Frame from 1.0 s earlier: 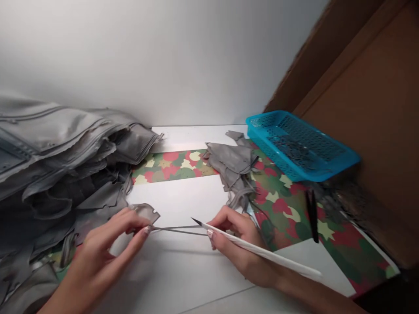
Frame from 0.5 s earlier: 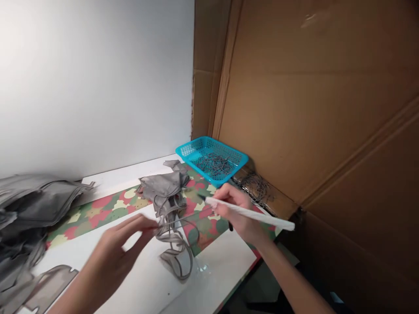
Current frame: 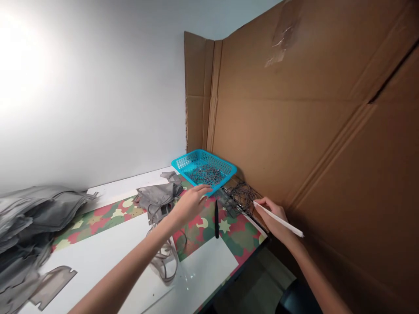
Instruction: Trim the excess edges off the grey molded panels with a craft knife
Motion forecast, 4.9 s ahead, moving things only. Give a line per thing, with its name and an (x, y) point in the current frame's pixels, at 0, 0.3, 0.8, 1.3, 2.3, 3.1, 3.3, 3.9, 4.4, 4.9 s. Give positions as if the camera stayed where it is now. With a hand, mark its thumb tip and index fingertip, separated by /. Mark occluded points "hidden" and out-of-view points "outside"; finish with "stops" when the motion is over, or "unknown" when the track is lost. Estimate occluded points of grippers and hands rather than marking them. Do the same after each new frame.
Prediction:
white-handled craft knife: (278, 219) (253, 220) (182, 251) (174, 214) (154, 246) (149, 268) (152, 259) (129, 282) (131, 303) (106, 310)
grey molded panel with loose edge strips: (159, 205) (159, 205) (160, 220) (152, 214) (119, 230) (106, 251) (107, 260) (118, 268) (109, 272) (109, 281)
left hand: (208, 196)/(214, 192) (157, 210)/(164, 204) (156, 222)/(154, 222) (125, 192)/(128, 199) (99, 239)/(95, 241) (76, 247)/(69, 274) (82, 231)/(78, 239) (93, 249)/(91, 248) (85, 240)/(92, 238) (95, 256)/(96, 228)
right hand: (254, 202)/(255, 204) (236, 204)/(236, 207) (164, 234)/(160, 235) (151, 198)/(150, 200) (138, 236)/(138, 228) (126, 254)/(127, 249) (131, 241)/(128, 239) (116, 283)/(116, 291) (112, 295)/(104, 300) (109, 310)/(84, 311)

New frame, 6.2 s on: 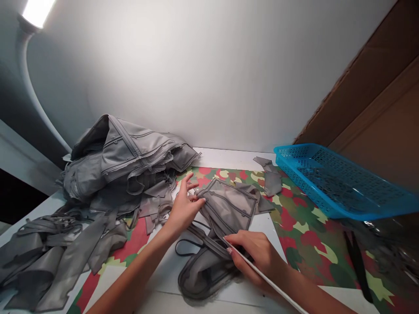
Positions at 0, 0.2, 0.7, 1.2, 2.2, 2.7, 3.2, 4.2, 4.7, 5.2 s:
white-handled craft knife: (263, 277) (260, 278) (274, 269) (283, 260) (260, 211) (253, 197) (249, 196) (255, 187) (259, 186) (258, 185)
grey molded panel with loose edge strips: (218, 235) (217, 237) (218, 240) (220, 241) (212, 254) (214, 252) (212, 242) (214, 242) (216, 242) (217, 242)
left hand: (206, 200)/(195, 176) (208, 201)/(207, 197) (220, 202)/(212, 212) (222, 202)/(220, 209) (210, 197)/(200, 211) (208, 215)/(209, 215) (207, 199)/(204, 197) (211, 197)/(206, 192) stops
right hand: (233, 250)/(225, 247) (233, 252)/(224, 247) (243, 234)/(236, 229) (245, 232)/(239, 229) (220, 229)/(231, 239) (230, 203)/(232, 215) (226, 202)/(228, 212) (227, 194)/(235, 200) stops

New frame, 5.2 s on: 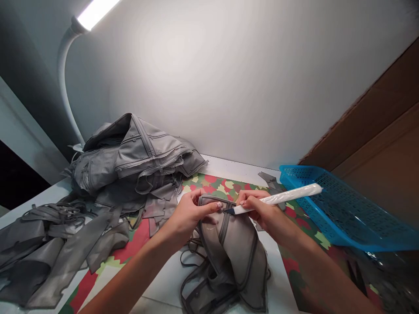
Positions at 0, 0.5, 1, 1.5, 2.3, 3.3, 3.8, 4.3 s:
white-handled craft knife: (274, 200) (273, 200) (275, 199) (269, 217) (254, 233) (273, 214) (276, 205) (256, 199)
grey molded panel with loose edge strips: (228, 252) (231, 253) (232, 254) (232, 257) (226, 260) (226, 251) (224, 248) (228, 248)
left hand: (226, 205)/(221, 199) (225, 205)/(220, 199) (226, 205)/(220, 199) (231, 210)/(214, 207) (219, 211)/(214, 211) (227, 209)/(220, 203) (221, 215)/(213, 223) (224, 212)/(222, 214)
right hand: (241, 203)/(248, 214) (240, 203)/(247, 212) (241, 202)/(247, 213) (233, 208)/(240, 221) (226, 211)/(231, 222) (238, 195)/(244, 209) (241, 195)/(247, 206) (249, 195)/(254, 203)

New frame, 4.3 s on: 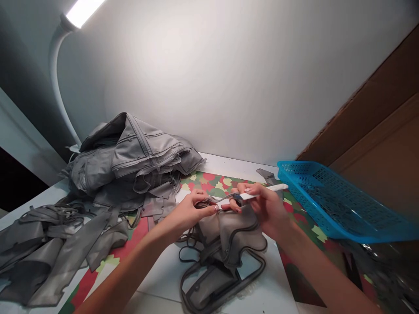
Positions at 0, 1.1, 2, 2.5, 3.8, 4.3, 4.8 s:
white-handled craft knife: (252, 195) (277, 187) (254, 217) (253, 206) (257, 201) stops
grey molded panel with loose edge strips: (225, 244) (224, 243) (211, 242) (210, 235) (213, 237) stops
left hand: (221, 209)/(219, 211) (223, 221)/(219, 222) (214, 205)/(210, 188) (218, 210)/(215, 188) (218, 214)/(222, 195) (218, 215)/(222, 197) (217, 218)/(225, 199)
right hand: (245, 192)/(250, 199) (245, 189)/(252, 195) (229, 228)/(234, 236) (231, 206)/(238, 214) (229, 201)/(237, 211) (229, 202)/(236, 212) (231, 207)/(238, 215)

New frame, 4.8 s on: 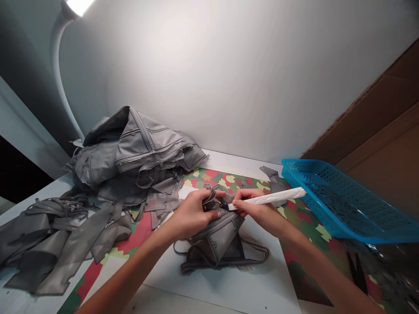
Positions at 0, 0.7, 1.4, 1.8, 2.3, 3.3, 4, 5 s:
white-handled craft knife: (263, 200) (263, 201) (263, 201) (263, 200) (262, 201) (255, 214) (258, 194) (260, 195)
left hand: (220, 214)/(228, 196) (218, 203)/(216, 194) (222, 213)/(222, 200) (219, 209)/(220, 198) (219, 210)/(220, 199) (215, 211)/(222, 201) (217, 212)/(219, 213) (213, 201)/(219, 200)
right hand: (234, 203)/(241, 212) (232, 203)/(238, 212) (231, 205)/(240, 213) (231, 206)/(239, 215) (231, 206)/(239, 214) (229, 208)/(238, 221) (233, 193)/(237, 201) (239, 187)/(240, 191)

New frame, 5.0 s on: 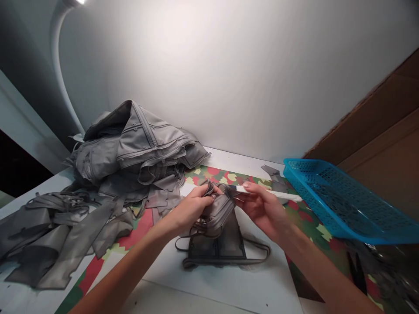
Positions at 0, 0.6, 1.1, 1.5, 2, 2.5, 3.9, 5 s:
white-handled craft knife: (264, 193) (271, 196) (282, 205) (282, 205) (272, 222) (275, 225) (258, 196) (270, 190)
left hand: (216, 199)/(221, 198) (223, 194)/(221, 202) (221, 197)/(220, 204) (219, 197)/(219, 204) (223, 201)/(223, 206) (225, 204)/(224, 208) (222, 199)/(219, 206) (219, 185)/(215, 191)
right hand: (243, 185)/(244, 189) (239, 193)/(246, 203) (238, 199)/(244, 209) (238, 197)/(242, 209) (233, 203)/(231, 211) (234, 199)/(232, 208) (240, 187)/(240, 188) (248, 180)/(247, 181)

